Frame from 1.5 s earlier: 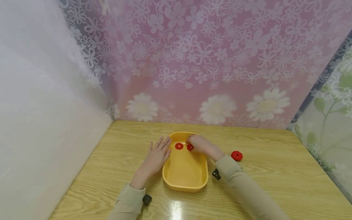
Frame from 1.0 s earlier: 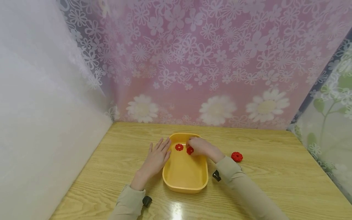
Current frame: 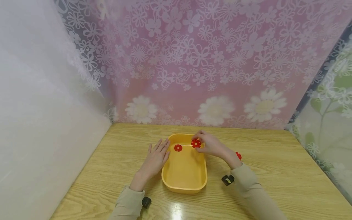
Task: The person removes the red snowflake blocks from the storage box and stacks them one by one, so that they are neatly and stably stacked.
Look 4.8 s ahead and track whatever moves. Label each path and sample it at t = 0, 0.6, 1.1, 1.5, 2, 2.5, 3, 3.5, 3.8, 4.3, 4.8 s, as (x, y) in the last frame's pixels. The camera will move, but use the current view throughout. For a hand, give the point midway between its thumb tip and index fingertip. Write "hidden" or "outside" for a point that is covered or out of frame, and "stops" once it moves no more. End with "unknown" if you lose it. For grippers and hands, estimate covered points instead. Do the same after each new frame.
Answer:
red snowflake block: (196, 143) (211, 140) (228, 140) (237, 143) (240, 149) (238, 155) stops
right hand: (197, 145) (212, 141) (229, 141) (238, 144) (242, 150) (239, 156) (238, 156) (239, 149) (235, 143) (213, 136) (192, 139)

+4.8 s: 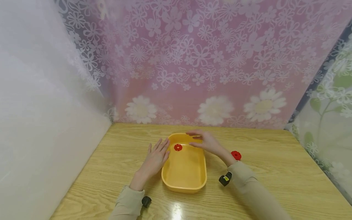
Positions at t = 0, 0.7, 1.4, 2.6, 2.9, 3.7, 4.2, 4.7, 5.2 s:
red snowflake block: (178, 147) (178, 147) (179, 152) (180, 149) (185, 144) (202, 140) (216, 140) (231, 142) (238, 150)
right hand: (191, 139) (182, 146) (183, 151) (183, 149) (188, 146) (204, 141) (218, 141) (233, 144) (240, 150)

